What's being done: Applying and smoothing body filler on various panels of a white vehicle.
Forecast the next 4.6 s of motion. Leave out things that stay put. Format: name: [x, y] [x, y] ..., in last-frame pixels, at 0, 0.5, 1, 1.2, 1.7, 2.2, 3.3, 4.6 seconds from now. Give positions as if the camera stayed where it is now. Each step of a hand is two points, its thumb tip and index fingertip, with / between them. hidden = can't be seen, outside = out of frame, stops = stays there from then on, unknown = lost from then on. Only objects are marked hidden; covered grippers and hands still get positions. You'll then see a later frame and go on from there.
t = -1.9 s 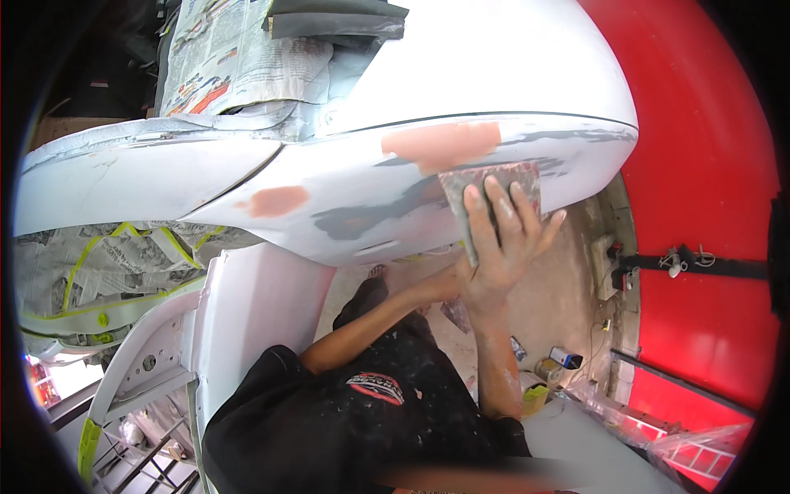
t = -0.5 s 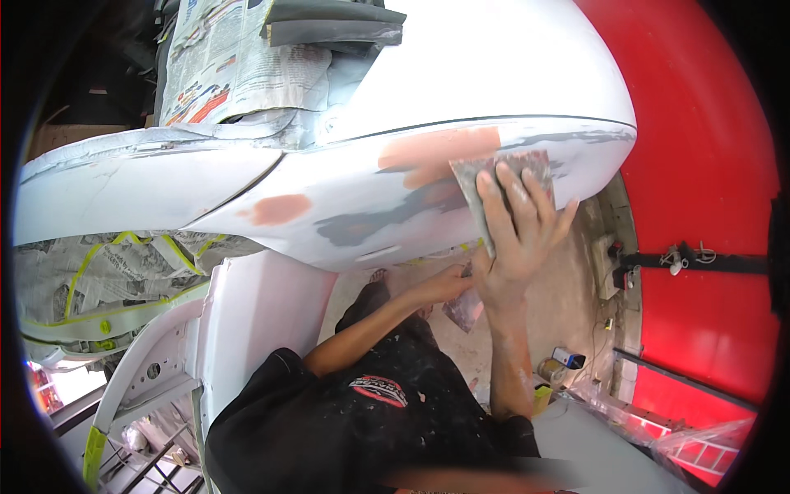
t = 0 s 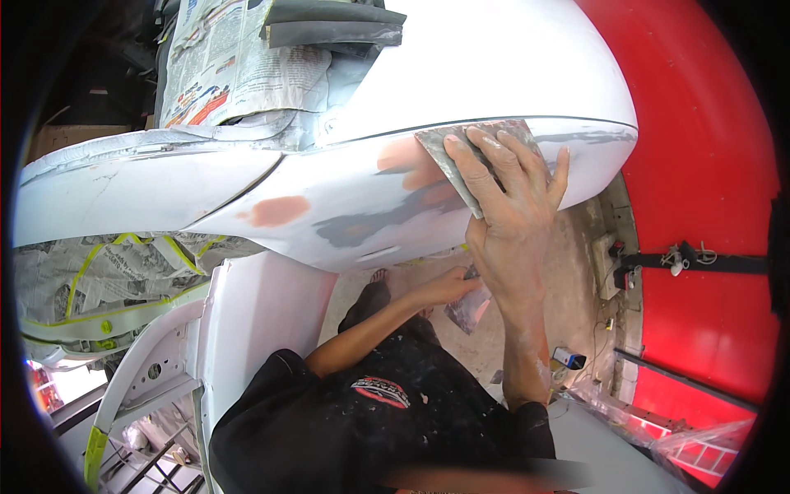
shiny metal filler spreader: [481, 163] [464, 204] [512, 154] [505, 153] [508, 167] [540, 187] [496, 198] [583, 301]
dark stained metal filler spreader: [469, 304] [477, 286] [474, 298] [471, 296] [459, 298] [464, 288] [458, 300] [524, 287]
left hand: [486, 276]/[482, 284] [483, 280]/[481, 279] [495, 279]/[482, 292] [490, 280]/[484, 287] [471, 280]/[469, 279] [482, 271]/[484, 271] [474, 273]/[471, 279] [537, 264]/[545, 274]
right hand: [492, 196]/[455, 146] [449, 230]/[437, 206] [522, 186]/[497, 140] [516, 188]/[486, 143] [502, 201]/[483, 173] [533, 223]/[522, 204] [478, 221]/[468, 196] [584, 309]/[589, 296]

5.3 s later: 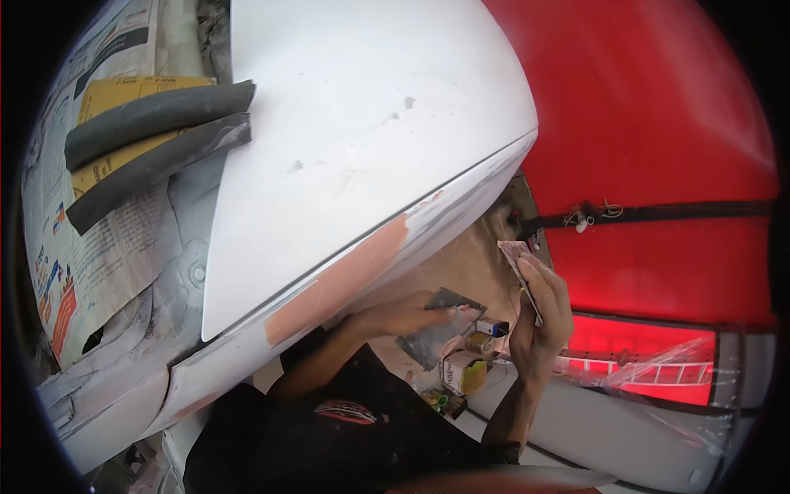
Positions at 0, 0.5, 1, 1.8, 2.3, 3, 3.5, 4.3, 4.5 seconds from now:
shiny metal filler spreader: [520, 277] [547, 297] [529, 304] [549, 263] [572, 246] [576, 153] [551, 108] [512, 50] [501, 38]
dark stained metal filler spreader: [441, 327] [481, 306] [511, 305] [567, 217] [572, 234] [563, 136] [541, 109] [494, 51] [483, 32]
left hand: [451, 316]/[453, 314] [488, 291]/[484, 295] [519, 284]/[513, 285] [570, 208]/[566, 210] [571, 239]/[577, 235] [563, 126]/[564, 128] [541, 99]/[537, 104] [491, 45]/[490, 48] [482, 28]/[478, 30]
right hand: [526, 290]/[527, 264] [552, 305]/[549, 298] [543, 308]/[539, 300] [559, 268]/[555, 262] [576, 253]/[572, 242] [579, 160]/[577, 150] [556, 108]/[548, 104] [519, 46]/[509, 44] [508, 34]/[497, 33]

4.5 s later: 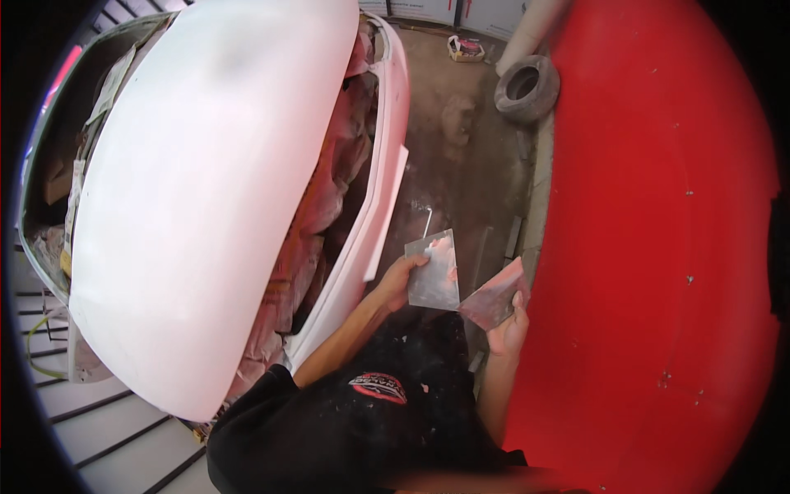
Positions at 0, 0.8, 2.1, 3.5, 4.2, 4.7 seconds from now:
shiny metal filler spreader: [496, 296] [478, 171] [418, 156] [445, 218] [338, 309] [348, 453]
dark stained metal filler spreader: [433, 270] [414, 175] [411, 211] [404, 260] [380, 397] [387, 467]
left hand: [426, 261]/[440, 257] [403, 174]/[398, 170] [405, 213]/[394, 211] [387, 281]/[383, 270] [392, 403]/[366, 402] [398, 469]/[372, 470]
right hand: [521, 297]/[513, 278] [471, 131]/[449, 142] [391, 123]/[392, 110] [404, 217]/[417, 233] [334, 304]/[317, 320] [354, 455]/[345, 452]

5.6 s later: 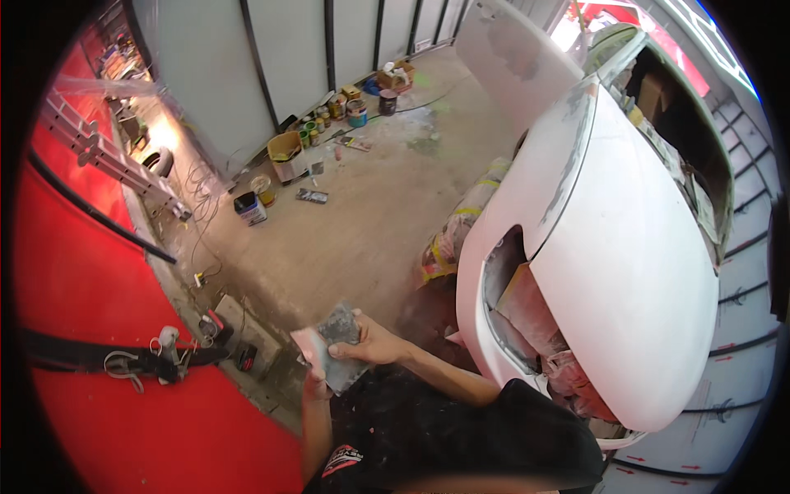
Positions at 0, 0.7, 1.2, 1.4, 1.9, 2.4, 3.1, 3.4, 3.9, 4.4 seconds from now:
shiny metal filler spreader: [343, 343] [316, 237] [348, 188] [377, 165] [411, 125] [430, 91] [468, 99] [450, 67] [436, 48] [454, 47]
dark stained metal filler spreader: [310, 351] [288, 244] [324, 195] [346, 172] [390, 112] [409, 91] [426, 79] [432, 77] [436, 52] [452, 56]
left hand: [316, 375]/[325, 329] [281, 249]/[319, 235] [323, 173]/[361, 187] [336, 161]/[351, 168] [383, 99]/[408, 116] [409, 78]/[426, 100] [431, 67]/[430, 74] [443, 66]/[443, 74] [436, 49]/[433, 54] [451, 42]/[453, 46]
right hand: [335, 349]/[327, 340] [317, 230]/[318, 223] [353, 180]/[350, 177] [381, 156]/[376, 156] [412, 122]/[411, 123] [430, 88]/[431, 90] [480, 98]/[476, 100] [456, 65]/[452, 70] [444, 49]/[438, 56] [454, 55]/[453, 59]

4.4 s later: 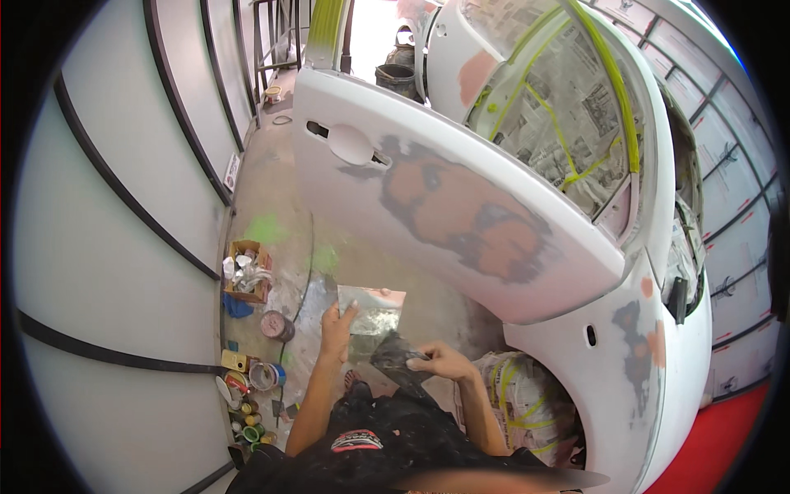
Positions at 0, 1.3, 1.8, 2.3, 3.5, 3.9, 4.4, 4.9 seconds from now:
shiny metal filler spreader: [370, 312] [414, 347] [411, 349] [418, 370] [292, 295] [253, 251] [249, 205] [264, 149]
dark stained metal filler spreader: [400, 359] [446, 320] [444, 321] [447, 332] [283, 266] [260, 214] [279, 163] [303, 133]
left hand: [357, 305]/[360, 299] [430, 367]/[424, 328] [425, 359]/[421, 335] [417, 363]/[422, 358] [280, 279]/[299, 284] [239, 234]/[252, 233] [244, 177]/[255, 187] [289, 133]/[289, 145]
right hand: [409, 366]/[406, 366] [443, 333]/[432, 321] [451, 329]/[437, 312] [451, 350]/[436, 334] [283, 277]/[281, 279] [262, 214]/[257, 223] [282, 159]/[271, 171] [298, 132]/[293, 139]

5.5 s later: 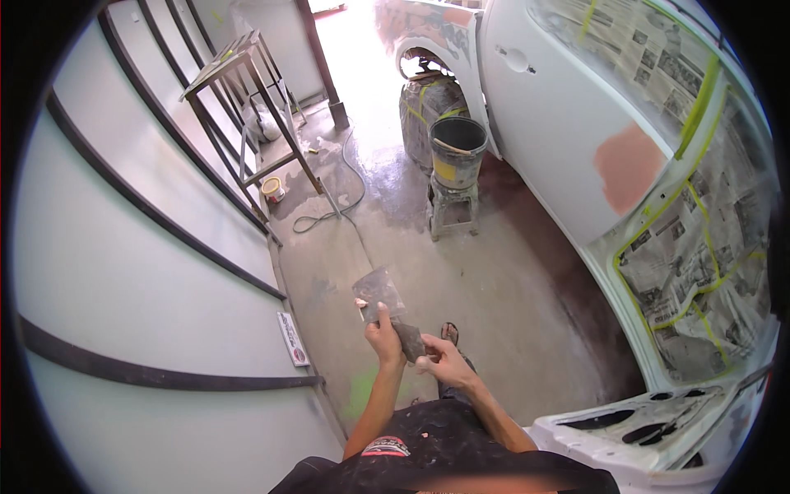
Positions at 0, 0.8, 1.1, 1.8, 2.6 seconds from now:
shiny metal filler spreader: [409, 341] [404, 193] [395, 150] [412, 82] [457, 62]
dark stained metal filler spreader: [378, 295] [356, 239] [350, 185] [358, 138] [404, 101]
left hand: [381, 304]/[392, 313] [354, 238]/[348, 238] [348, 188]/[343, 185] [352, 135]/[353, 136] [400, 98]/[403, 101]
right hand: [419, 358]/[410, 339] [415, 183]/[418, 198] [410, 144]/[411, 154] [421, 84]/[418, 85] [456, 59]/[462, 61]

